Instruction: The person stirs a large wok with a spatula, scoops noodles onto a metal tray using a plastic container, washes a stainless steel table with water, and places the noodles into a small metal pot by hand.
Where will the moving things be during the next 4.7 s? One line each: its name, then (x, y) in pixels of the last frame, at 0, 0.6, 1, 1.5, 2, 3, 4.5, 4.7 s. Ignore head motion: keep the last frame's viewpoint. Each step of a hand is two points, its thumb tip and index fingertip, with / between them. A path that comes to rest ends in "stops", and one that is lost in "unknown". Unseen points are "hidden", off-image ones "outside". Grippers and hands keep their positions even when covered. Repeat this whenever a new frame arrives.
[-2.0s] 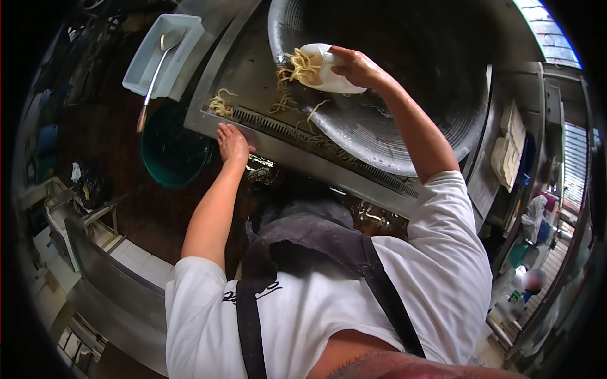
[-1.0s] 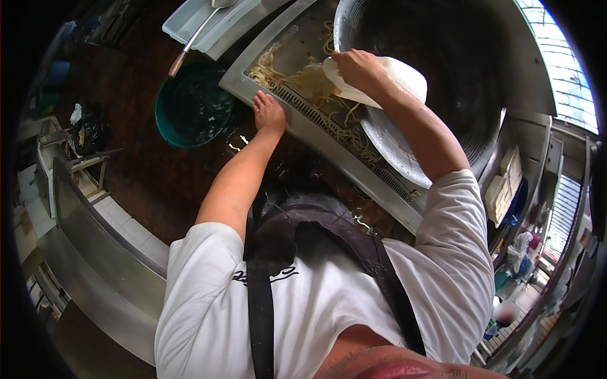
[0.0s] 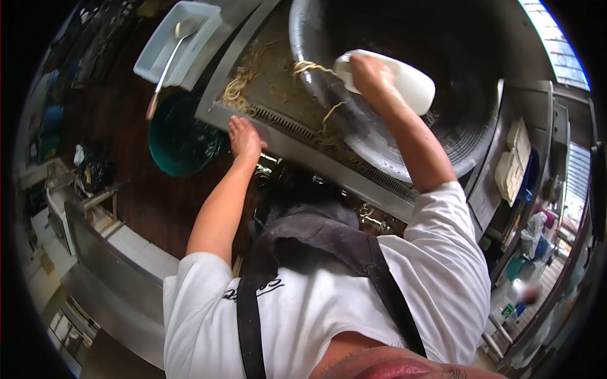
white plastic jug scoop: (391, 81) (442, 77) (397, 51) (357, 83) (331, 87) (324, 71) (345, 67) (342, 69)
left hand: (261, 143)/(240, 118) (263, 144)/(244, 116) (261, 144)/(244, 117) (262, 145)/(240, 118) (261, 144)/(239, 118) (262, 142)/(240, 117) (318, 118)/(309, 110) (341, 125)/(337, 119)
right hand: (355, 77)/(355, 72) (420, 72)/(419, 66) (382, 61)/(375, 56) (358, 80)/(351, 64) (303, 77)/(298, 64) (260, 101)/(260, 92) (335, 66)/(331, 49) (314, 70)/(301, 56)

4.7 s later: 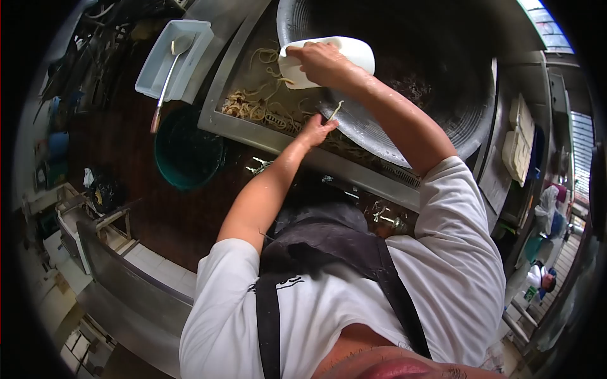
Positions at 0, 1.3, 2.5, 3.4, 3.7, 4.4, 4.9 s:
white plastic jug scoop: (329, 62) (444, 81) (334, 67) (303, 71) (318, 60) (403, 57) (335, 54)
left hand: (338, 119)/(334, 114) (262, 139)/(234, 118) (263, 83)/(258, 83) (262, 108)/(252, 96) (255, 134)/(227, 115) stops
right hand: (303, 66)/(289, 54) (423, 70)/(421, 67) (320, 65)/(309, 49) (248, 107)/(247, 97) (266, 93)/(265, 86) (385, 59)/(383, 55) (325, 45)/(324, 32)

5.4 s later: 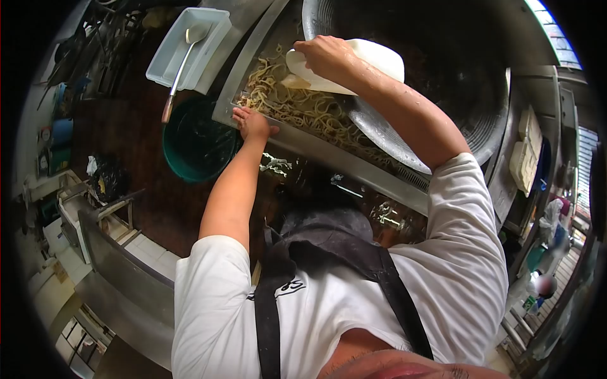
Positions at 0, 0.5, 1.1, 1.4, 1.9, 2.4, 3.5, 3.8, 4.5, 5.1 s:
white plastic jug scoop: (349, 66) (341, 60) (437, 67) (456, 73) (384, 58) (349, 54) (391, 51) (460, 76) (369, 53) (343, 56)
right hand: (309, 57)/(299, 51) (282, 85)/(280, 79) (416, 55)/(414, 53) (433, 65)/(433, 63) (373, 62)/(366, 53) (322, 50)/(310, 37) (360, 54)/(355, 49) (437, 68)/(436, 65) (358, 49)/(351, 36) (292, 67)/(287, 62)

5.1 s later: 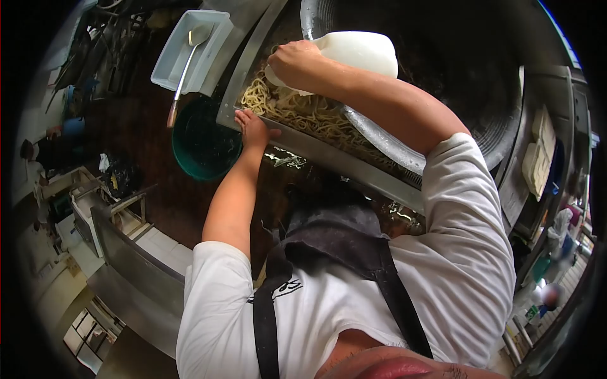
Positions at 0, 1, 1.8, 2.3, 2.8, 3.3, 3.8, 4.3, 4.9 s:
white plastic jug scoop: (340, 60) (469, 69) (363, 47) (343, 54) (374, 49) (439, 69) (360, 47) (325, 57) (468, 73)
left hand: (277, 132)/(244, 110) (277, 134)/(246, 108) (278, 133)/(245, 108) (277, 133)/(245, 107) (277, 133)/(245, 108) (278, 133)/(246, 107) (277, 133)/(244, 108) (282, 126)/(262, 107) (277, 133)/(246, 107)
right hand: (286, 75)/(281, 69) (443, 59)/(444, 56) (343, 42)/(332, 24) (282, 85)/(278, 76) (331, 65)/(327, 59) (417, 69)/(416, 65) (332, 38)/(321, 29) (270, 106)/(265, 96) (444, 60)/(443, 56)

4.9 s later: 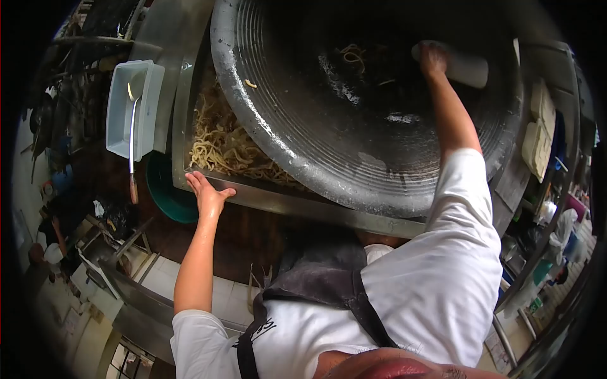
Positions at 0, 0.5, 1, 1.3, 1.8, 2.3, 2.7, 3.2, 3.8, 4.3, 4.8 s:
white plastic jug scoop: (453, 65) (312, 79) (253, 128) (330, 94) (404, 65) (275, 75) (246, 88) (432, 70) (255, 63) (252, 77) (383, 36)
left hand: (232, 191)/(194, 171) (234, 191)/(193, 171) (236, 187)/(205, 162) (232, 189)/(199, 169) unknown
right hand: (421, 51)/(419, 46) (279, 82)/(266, 71) (213, 207)/(194, 189) (272, 145)/(261, 131) (370, 55)/(367, 51) (217, 107)/(205, 96) (205, 176)/(204, 167) (397, 64)/(398, 61) (205, 106)/(196, 98) (220, 154)/(216, 144) (351, 41)/(348, 36)

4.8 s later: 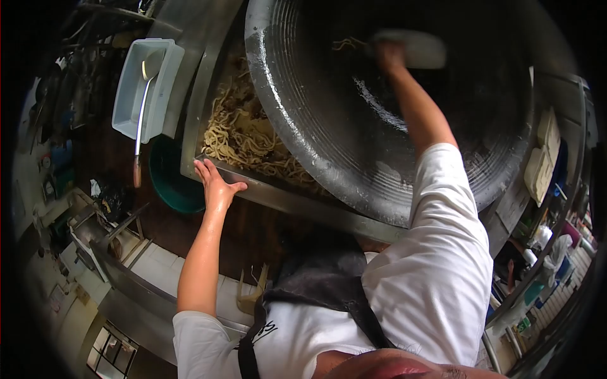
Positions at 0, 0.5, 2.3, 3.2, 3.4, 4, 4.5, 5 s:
white plastic jug scoop: (411, 49) (284, 75) (396, 66) (163, 168) (136, 231) (159, 188) (183, 170) (205, 154)
right hand: (379, 49)/(376, 45) (222, 137)/(211, 118) (339, 74)/(338, 69) (150, 210)/(144, 204) (143, 249)/(138, 244) (186, 184)/(169, 166) (190, 179)/(173, 161) (190, 179)/(175, 160)

